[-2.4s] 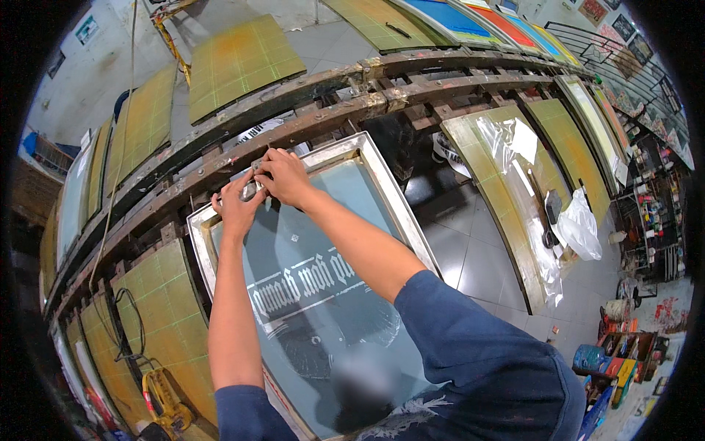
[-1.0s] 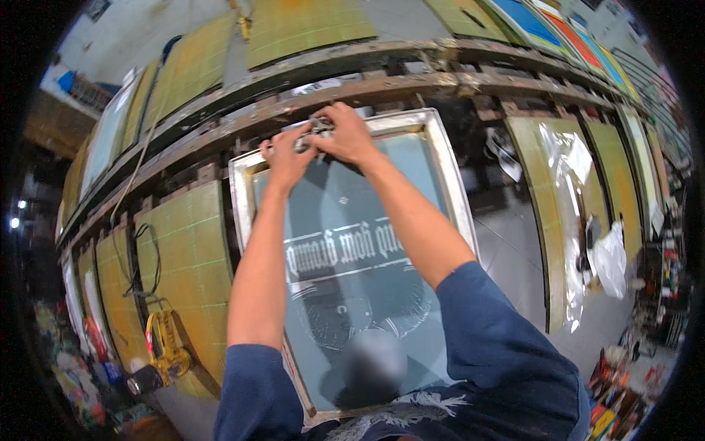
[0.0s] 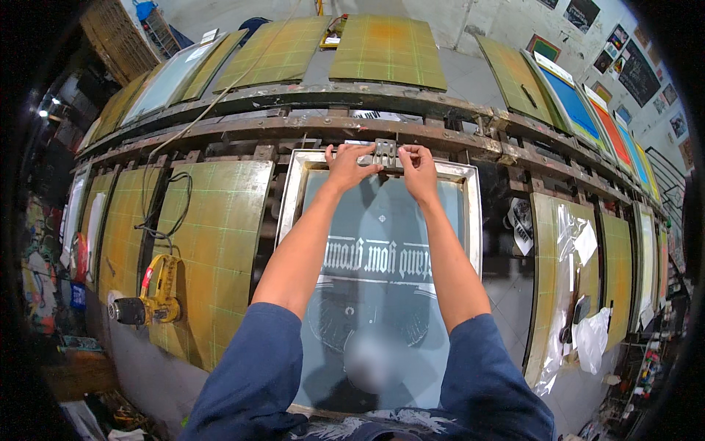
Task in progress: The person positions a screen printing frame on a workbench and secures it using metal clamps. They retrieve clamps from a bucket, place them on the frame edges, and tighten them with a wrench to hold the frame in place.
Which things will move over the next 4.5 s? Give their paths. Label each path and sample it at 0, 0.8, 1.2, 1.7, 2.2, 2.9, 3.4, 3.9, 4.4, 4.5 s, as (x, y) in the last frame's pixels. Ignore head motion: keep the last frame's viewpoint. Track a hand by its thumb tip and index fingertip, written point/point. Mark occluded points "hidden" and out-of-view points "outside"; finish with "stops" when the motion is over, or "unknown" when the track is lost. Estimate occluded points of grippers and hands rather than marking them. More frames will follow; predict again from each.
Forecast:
black T-handle socket wrench: hidden hidden hidden hidden (89, 274) (89, 274) (94, 265) (89, 270) (143, 406) (160, 432)
aluminum screen printing frame with blue mesh: (377, 276) (372, 305) (383, 283) (376, 297) stops
left hand: (382, 171)/(372, 147) (300, 356)/(288, 327) (242, 431)/(229, 417) outside outside (104, 351)/(112, 346) (102, 267)/(100, 266) (90, 268)/(93, 264) (148, 404)/(152, 402) (167, 425)/(172, 424)
right hand: (399, 151)/(403, 151) (460, 316)/(478, 302) (457, 295)/(480, 289) (287, 429)/(274, 419) (182, 419)/(176, 413) (120, 344)/(118, 338) (115, 326)/(117, 320) (122, 354)/(125, 351) (146, 419)/(149, 416) (158, 431)/(167, 423)

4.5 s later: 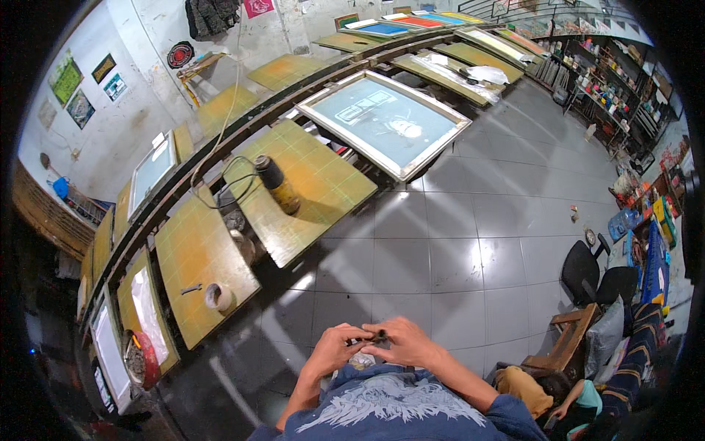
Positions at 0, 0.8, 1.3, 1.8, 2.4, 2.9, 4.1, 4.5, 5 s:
black T-handle socket wrench: (369, 338) (505, 154) (452, 96) (424, 99) (425, 100) (400, 82) (325, 75) stops
aluminum screen printing frame with blue mesh: (383, 119) (383, 119) (387, 118) (373, 127) (375, 128) (374, 131) (373, 117) stops
left hand: (366, 345)/(370, 333) (368, 131)/(366, 132) (336, 99)/(332, 100) (323, 102)/(317, 103) (335, 100)/(320, 100) stops
right hand: (366, 353)/(365, 325) (498, 160)/(499, 159) (448, 99)/(445, 91) (416, 106)/(416, 95) (421, 108)/(420, 99) (400, 90)/(398, 87) (332, 84)/(336, 81) (333, 73)/(329, 75) (331, 77)/(333, 75)

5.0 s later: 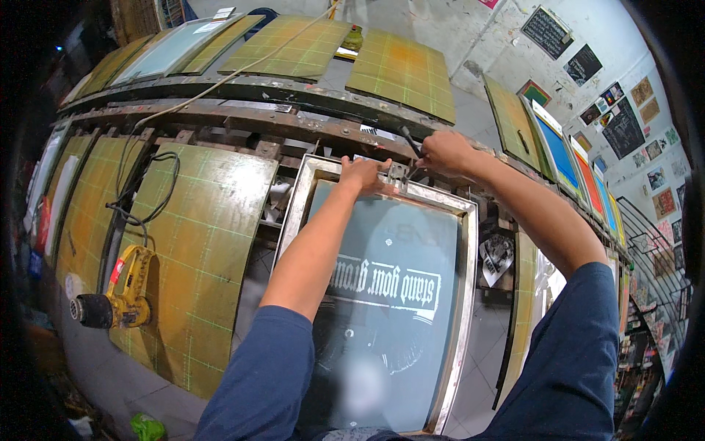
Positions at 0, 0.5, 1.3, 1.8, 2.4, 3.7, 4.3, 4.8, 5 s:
black T-handle socket wrench: (415, 152) (416, 154) (420, 145) (403, 151) (387, 137) (414, 156) (407, 142) (406, 152) (410, 147)
left hand: (395, 196)/(389, 162) (401, 197)/(392, 163) (400, 197)/(393, 163) (392, 195)/(385, 160) (384, 193)/(375, 165) (400, 198)/(395, 164) stops
right hand: (423, 162)/(431, 161) (427, 156)/(425, 149) (414, 148)/(420, 145) (408, 157)/(401, 154) (391, 154)/(393, 150) (421, 154)/(418, 149) (404, 150)/(416, 130) (409, 156)/(410, 151) (402, 155)/(417, 148)

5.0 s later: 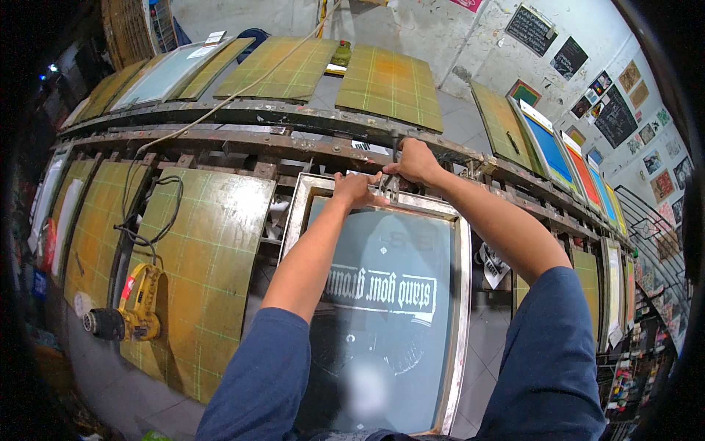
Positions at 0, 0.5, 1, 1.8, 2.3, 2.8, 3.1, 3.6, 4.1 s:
black T-handle socket wrench: (395, 160) (397, 176) (387, 154) (399, 162) (398, 165) (392, 170) (400, 182) (406, 163) (406, 177)
right hand: (388, 168)/(402, 160) (403, 174)/(396, 164) (393, 166)/(402, 157) (396, 168)/(403, 170) (399, 164)/(394, 162) (394, 177)/(393, 172) (398, 176)/(399, 178) (413, 171)/(410, 167) (411, 182)/(402, 179)

